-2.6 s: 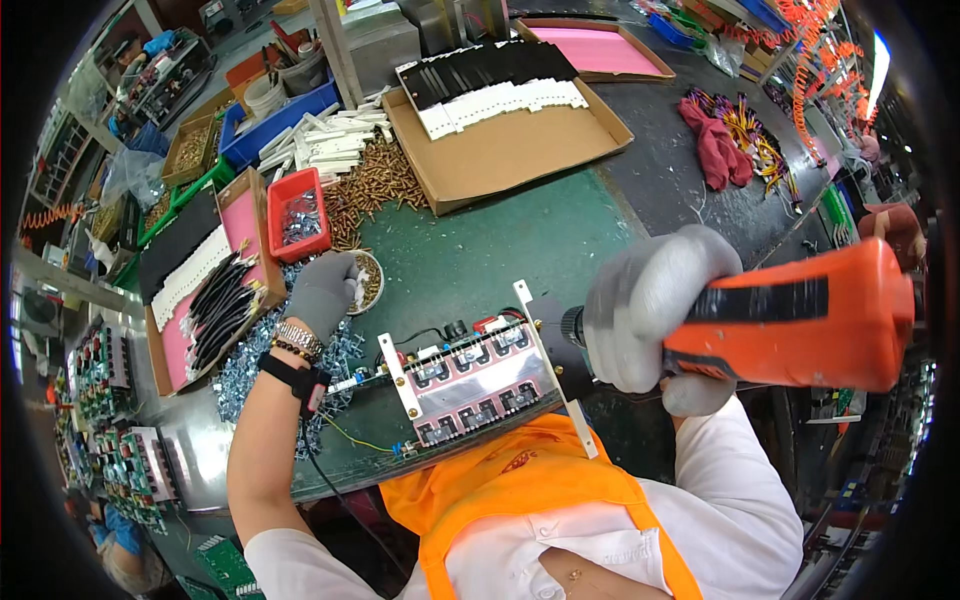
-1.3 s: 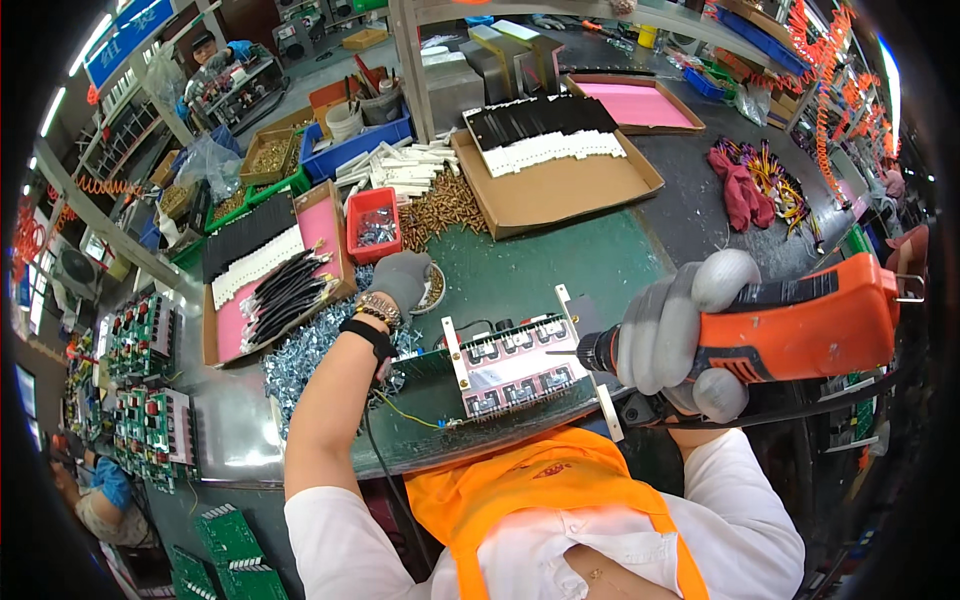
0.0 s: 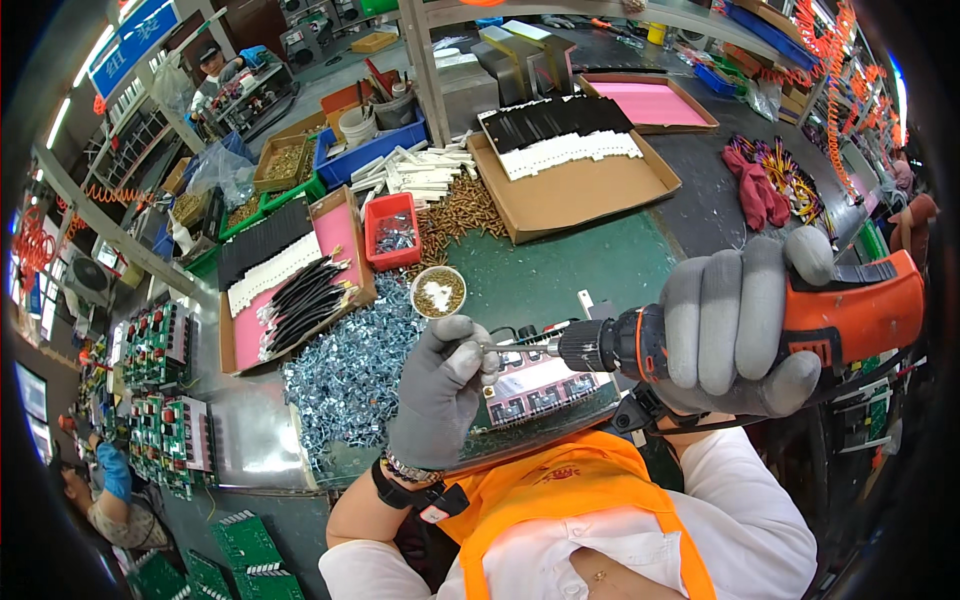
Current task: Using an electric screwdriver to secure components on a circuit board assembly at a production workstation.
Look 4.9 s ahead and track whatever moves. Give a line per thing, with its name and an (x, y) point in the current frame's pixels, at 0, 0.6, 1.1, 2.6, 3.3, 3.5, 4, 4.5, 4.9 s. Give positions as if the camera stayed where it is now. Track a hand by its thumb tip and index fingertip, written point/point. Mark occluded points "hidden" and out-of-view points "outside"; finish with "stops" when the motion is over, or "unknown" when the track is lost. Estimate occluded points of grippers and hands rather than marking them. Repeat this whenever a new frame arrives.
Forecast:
orange electric screwdriver: (750, 327) (743, 252) (721, 232) (723, 326) (719, 335) (720, 335) (713, 321) (677, 323) (659, 333)
short black cable with white terminal end: hidden hidden hidden hidden (303, 279) (285, 289) (459, 360) (393, 398) (394, 400)
small brass screw: (487, 346) (535, 294) (538, 276) (502, 336) (500, 357) (509, 365) (532, 381) (520, 379) hidden
left hand: (474, 352)/(468, 325) (378, 235)/(381, 217) (397, 243)/(403, 243) (303, 272)/(303, 263) (307, 272)/(305, 259) (310, 273)/(313, 257) (454, 378)/(466, 364) (477, 403)/(491, 390) (483, 403)/(495, 383)
right hand: (810, 390)/(822, 249) (824, 246)/(799, 155) (774, 233)/(750, 152) (788, 353)/(794, 235) (774, 358)/(783, 241) (779, 366)/(783, 237) (731, 363)/(707, 253) (650, 410)/(576, 351) (618, 431)/(551, 371)

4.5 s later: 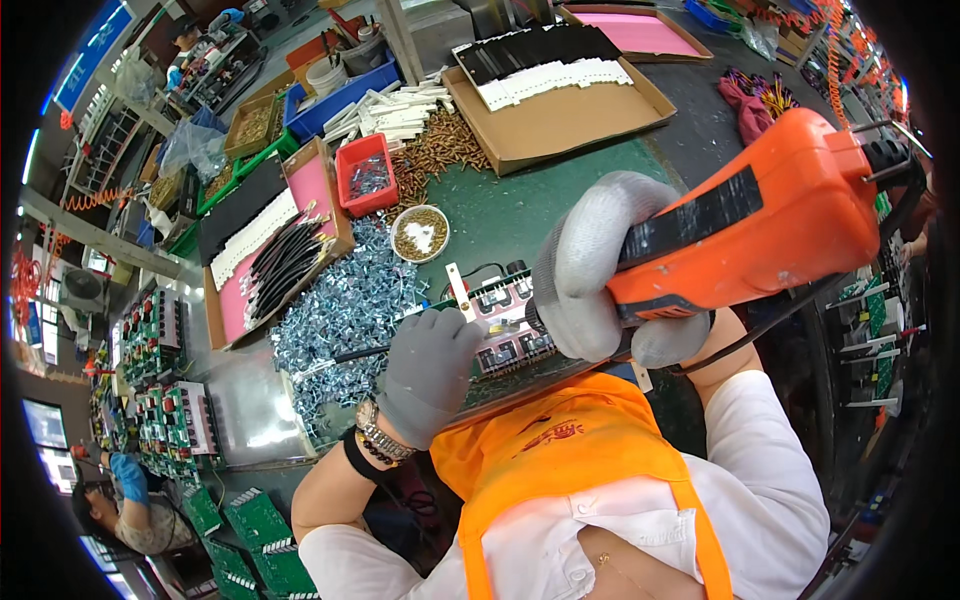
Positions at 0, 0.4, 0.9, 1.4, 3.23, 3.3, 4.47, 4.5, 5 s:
orange electric screwdriver: (690, 247) (666, 263) (656, 244) (649, 247) (720, 172) (724, 143) (669, 236) (669, 236) (662, 221)
circuit board assembly with aluminum heat sink: (513, 322) (513, 322) (513, 322) (513, 322) (513, 322) (513, 322) (477, 329) (473, 330) (505, 305)
short black cable with white terminal end: (375, 352) (377, 351) (377, 351) (369, 356) (384, 377) (393, 372) (469, 292) (520, 274) (638, 257)
left hand: (466, 350)/(480, 335) (472, 351)/(484, 327) (475, 353)/(491, 332) (480, 352)/(491, 334) (468, 347)/(481, 329) (463, 351)/(473, 331) (485, 428)/(470, 370) (488, 440)/(461, 362) (537, 358)/(514, 248)
right hand: (659, 361)/(562, 285) (620, 385)/(530, 312) (535, 355)/(489, 250) (525, 369)/(475, 282) (622, 257)/(567, 141) (689, 213)/(634, 102) (540, 389)/(488, 256) (542, 397)/(498, 240) (673, 231)/(652, 207)

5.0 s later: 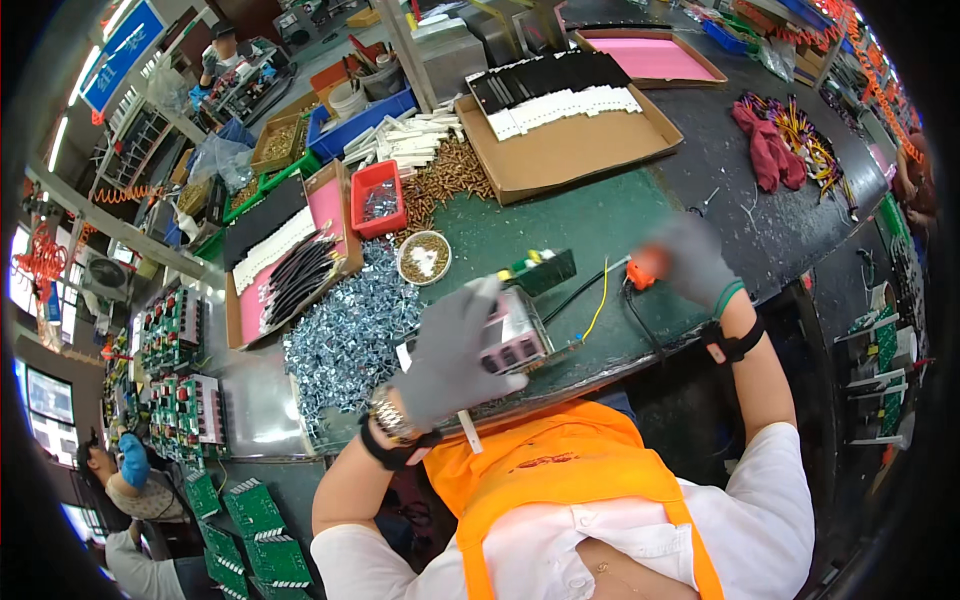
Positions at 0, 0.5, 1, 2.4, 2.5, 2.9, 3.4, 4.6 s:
orange electric screwdriver: (663, 252) (676, 253) (781, 256) (606, 216) (607, 218) (660, 233) (679, 315) (645, 173)
circuit board assembly with aluminum heat sink: (492, 330) (515, 326) (512, 332) (496, 340) (496, 340) (496, 340) (496, 340) (513, 339)
short black cable with white terminal end: (574, 295) (573, 277) (578, 278) hidden hidden hidden (465, 271) hidden
silver screw with metal clamp: hidden hidden hidden hidden hidden (394, 332) (475, 334) (476, 280)
left hand: (519, 382)/(501, 277) (559, 341)/(524, 287) (513, 357)/(478, 280) (398, 344)/(404, 340) (398, 342)/(402, 338) (375, 319)/(382, 317) (456, 340)/(474, 326) (533, 388)/(509, 307)
right hand: (673, 263)/(653, 237) (682, 259)/(677, 230) (842, 258)/(806, 158) (529, 293)/(504, 183) (535, 301)/(506, 191) (647, 287)/(566, 114) (725, 418)/(679, 160) (559, 194)/(543, 117)

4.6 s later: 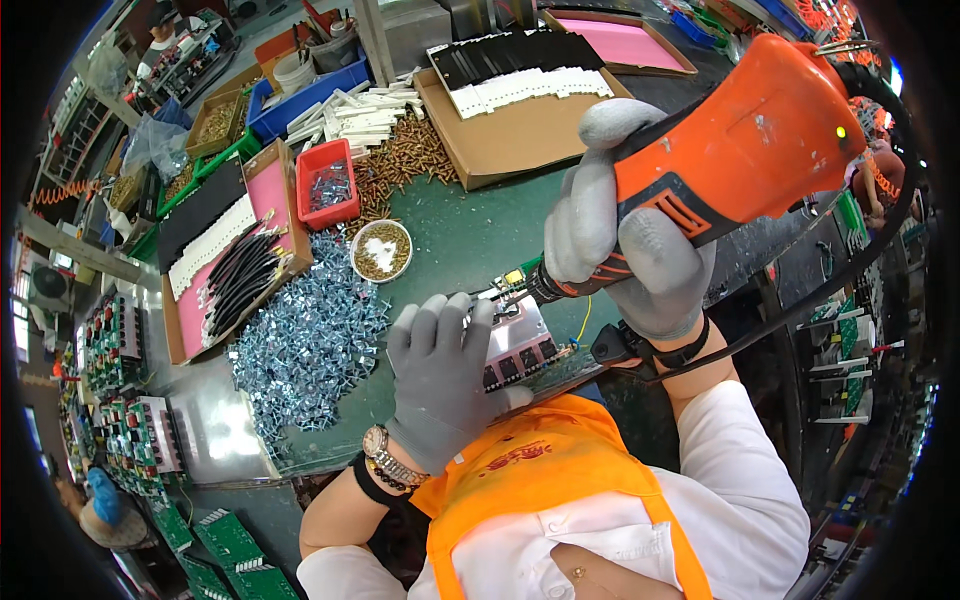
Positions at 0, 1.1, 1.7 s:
orange electric screwdriver: (682, 180) (652, 188) (614, 204)
right hand: (631, 210)/(584, 101) (557, 275)/(524, 144) (531, 275)/(515, 166)

